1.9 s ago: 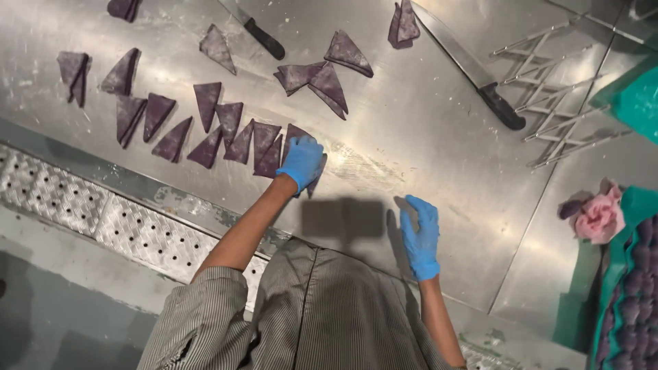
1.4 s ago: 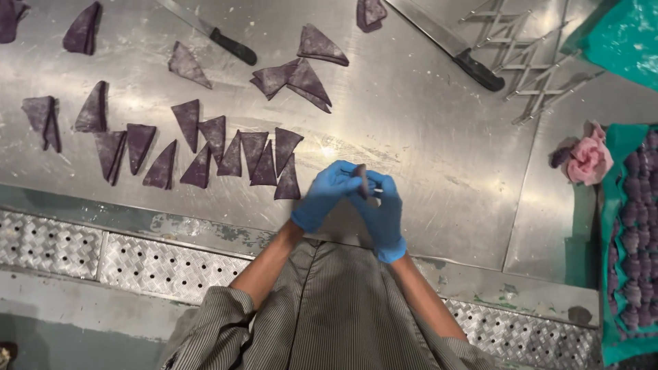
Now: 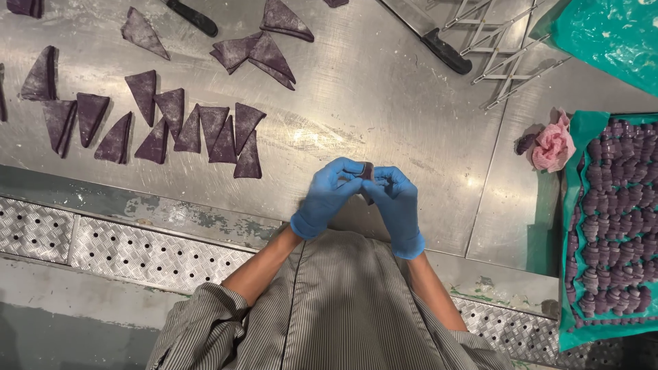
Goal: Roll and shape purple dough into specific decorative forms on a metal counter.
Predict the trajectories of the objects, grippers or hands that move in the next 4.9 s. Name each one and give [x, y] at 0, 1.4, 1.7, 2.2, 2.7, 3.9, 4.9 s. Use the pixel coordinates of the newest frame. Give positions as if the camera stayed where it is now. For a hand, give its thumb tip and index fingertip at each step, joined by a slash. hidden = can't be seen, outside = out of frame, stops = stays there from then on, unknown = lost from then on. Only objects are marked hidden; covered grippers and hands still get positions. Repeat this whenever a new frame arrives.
purple dough triangle: [366, 177] [347, 173] [348, 177] [342, 179] [342, 172] [339, 164] [342, 163]
purple dough triangle: [369, 180] [461, 172] stops
small purple dough scrap: hidden hidden hidden hidden hidden [357, 14] [428, 96]
left hand: [359, 181]/[364, 170] [338, 168]/[342, 163] [344, 181]/[343, 175] [338, 213]/[320, 195] [358, 225]/[348, 188] [359, 227]/[348, 189] [348, 218]/[354, 196]
right hand: [369, 183]/[369, 176] [429, 184]/[436, 177] [347, 188]/[336, 181] [344, 170]/[336, 168] [342, 168]/[335, 166] [353, 14]/[345, 18] [593, 94]/[589, 83]

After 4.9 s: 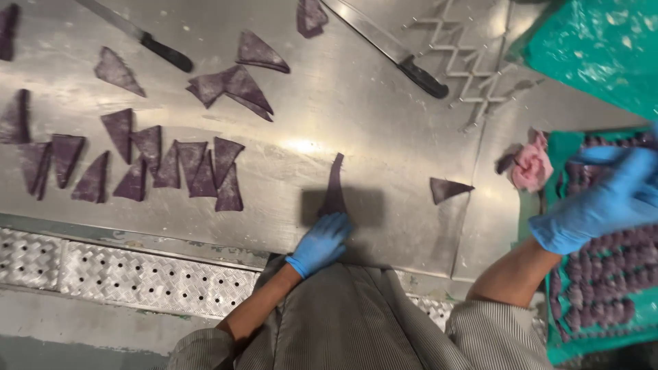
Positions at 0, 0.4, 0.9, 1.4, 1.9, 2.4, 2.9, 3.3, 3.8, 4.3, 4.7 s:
purple dough triangle: [334, 192] [345, 197] [345, 202] [340, 203] [339, 203] [339, 198] [341, 195] [341, 194] [342, 192] [342, 188] [340, 186]
small purple dough scrap: [420, 126] [448, 156] stops
left hand: [343, 247]/[348, 225] [330, 230]/[331, 215] [325, 224]/[329, 219] [330, 223]/[326, 218] [324, 229]/[326, 218] [334, 226]/[327, 220] [334, 214]/[333, 204] [333, 222]/[333, 216] [337, 217]/[338, 210] [338, 213]/[339, 203] [338, 209]/[337, 199]
right hand: [579, 135]/[575, 123] [416, 196]/[423, 190] [365, 230]/[357, 217] [350, 225]/[351, 219] [354, 233]/[352, 225] [342, 226]/[348, 221] [342, 226]/[345, 218] [345, 218]/[344, 212] [343, 220]/[343, 209] [341, 212]/[342, 200] [343, 211]/[340, 198]

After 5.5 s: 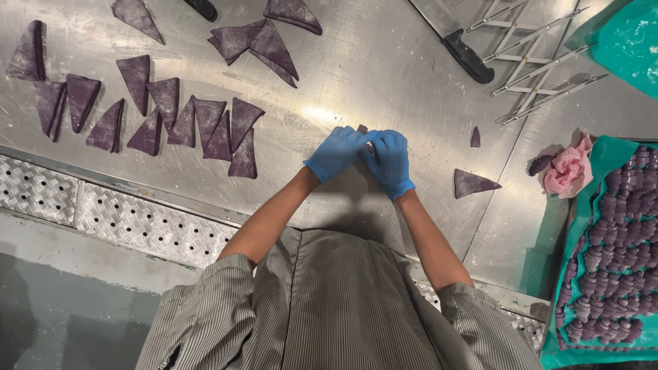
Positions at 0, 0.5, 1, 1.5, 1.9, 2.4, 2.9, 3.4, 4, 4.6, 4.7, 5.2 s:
purple dough triangle: [363, 134] [376, 151] [418, 182] [453, 223] [455, 247] [519, 294] [621, 350] outside outside outside stops
purple dough triangle: [472, 183] [472, 183] [472, 183] [472, 183] [472, 183] [472, 183] [472, 183] [472, 183] [469, 161] [445, 190] [436, 197] [392, 193]
left hand: [363, 147]/[372, 130] [363, 150]/[374, 151] [406, 183]/[415, 172] [438, 222]/[454, 207] [439, 245]/[452, 226] [478, 273]/[489, 257] [576, 319]/[582, 303] [520, 203]/[531, 178] [454, 160]/[457, 147] [439, 194]/[437, 172] [435, 203]/[433, 181] [390, 214]/[382, 199]
right hand: [362, 150]/[369, 136] [383, 157]/[387, 130] [424, 180]/[433, 150] [450, 208]/[464, 180] [448, 230]/[467, 206] [500, 276]/[527, 261] [582, 330]/[584, 314] [645, 351]/[641, 349] [628, 342]/[638, 340] [478, 210]/[447, 208] [457, 191]/[432, 187] [398, 184]/[389, 179]

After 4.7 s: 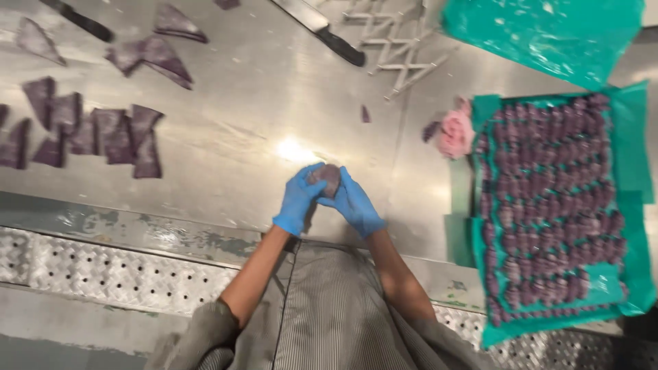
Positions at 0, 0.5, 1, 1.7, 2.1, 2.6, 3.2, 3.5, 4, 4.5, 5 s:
purple dough triangle: [327, 179] [299, 188] [298, 178] [300, 149] [303, 143] [300, 162] [302, 165] [300, 163] stops
left hand: [324, 184]/[321, 165] [300, 208]/[291, 196] [308, 229]/[299, 194] [311, 225]/[303, 192] [314, 227]/[302, 190] [294, 217]/[292, 189] [281, 193]/[279, 191] [285, 186]/[284, 180] [278, 189]/[278, 178] [293, 197]/[285, 188] [292, 190]/[287, 184]
right hand: [344, 169]/[322, 171] [296, 176]/[291, 175] [297, 173]/[292, 172] [301, 95]/[295, 99] [305, 71]/[299, 77] [308, 156]/[311, 139] [313, 202]/[311, 193] [305, 189]/[307, 186] [313, 197]/[313, 188] [298, 197]/[304, 186] [297, 189]/[304, 181]

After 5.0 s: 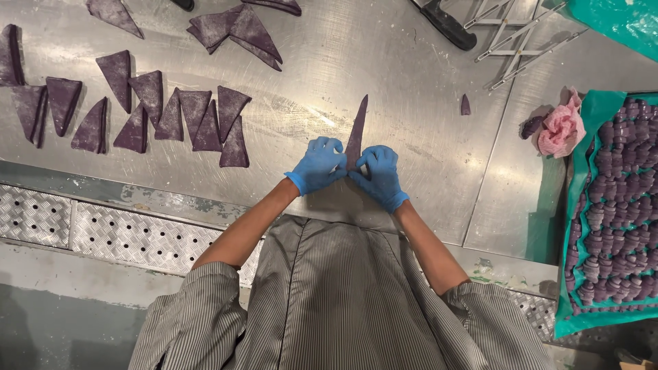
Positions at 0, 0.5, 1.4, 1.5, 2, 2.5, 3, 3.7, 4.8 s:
purple dough triangle: [355, 142] [355, 141] [351, 139] [351, 138] [352, 136] [353, 133] [355, 130] [365, 140] [436, 181]
left hand: [343, 174]/[340, 167] [347, 175]/[346, 164] [343, 173]/[343, 165] [345, 175]/[346, 161] [343, 170]/[344, 159] [346, 163]/[346, 153] [348, 157]/[349, 147] [354, 136]/[363, 132] [427, 194]/[433, 175]
right hand: [350, 174]/[359, 166] [354, 179]/[353, 174] [350, 177]/[351, 166] [351, 173]/[352, 164] [347, 172]/[350, 158] [350, 166]/[353, 150] [353, 159]/[354, 145] [368, 145]/[384, 110] [440, 197]/[446, 155]

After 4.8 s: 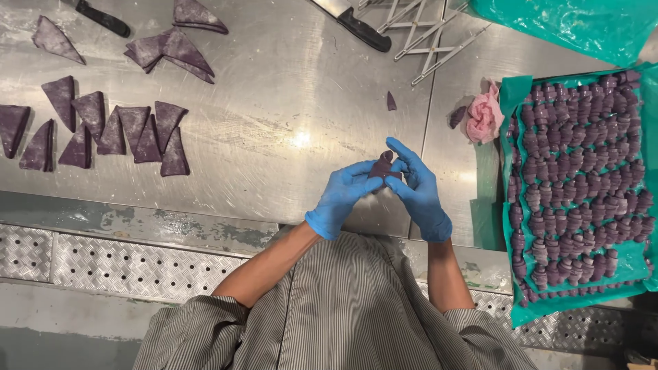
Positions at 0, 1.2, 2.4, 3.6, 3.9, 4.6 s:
purple dough triangle: [383, 169] [419, 192] [452, 194] [575, 268] hidden hidden
left hand: [376, 181]/[382, 164] [411, 202]/[416, 180] [437, 191]/[441, 160] [394, 181]/[396, 171] [342, 168]/[346, 175] [218, 175]/[193, 167]
right hand: [389, 183]/[390, 144] [429, 199]/[444, 163] [467, 205]/[455, 174] [574, 265]/[587, 259] [618, 268]/[602, 282] [278, 180]/[273, 160]

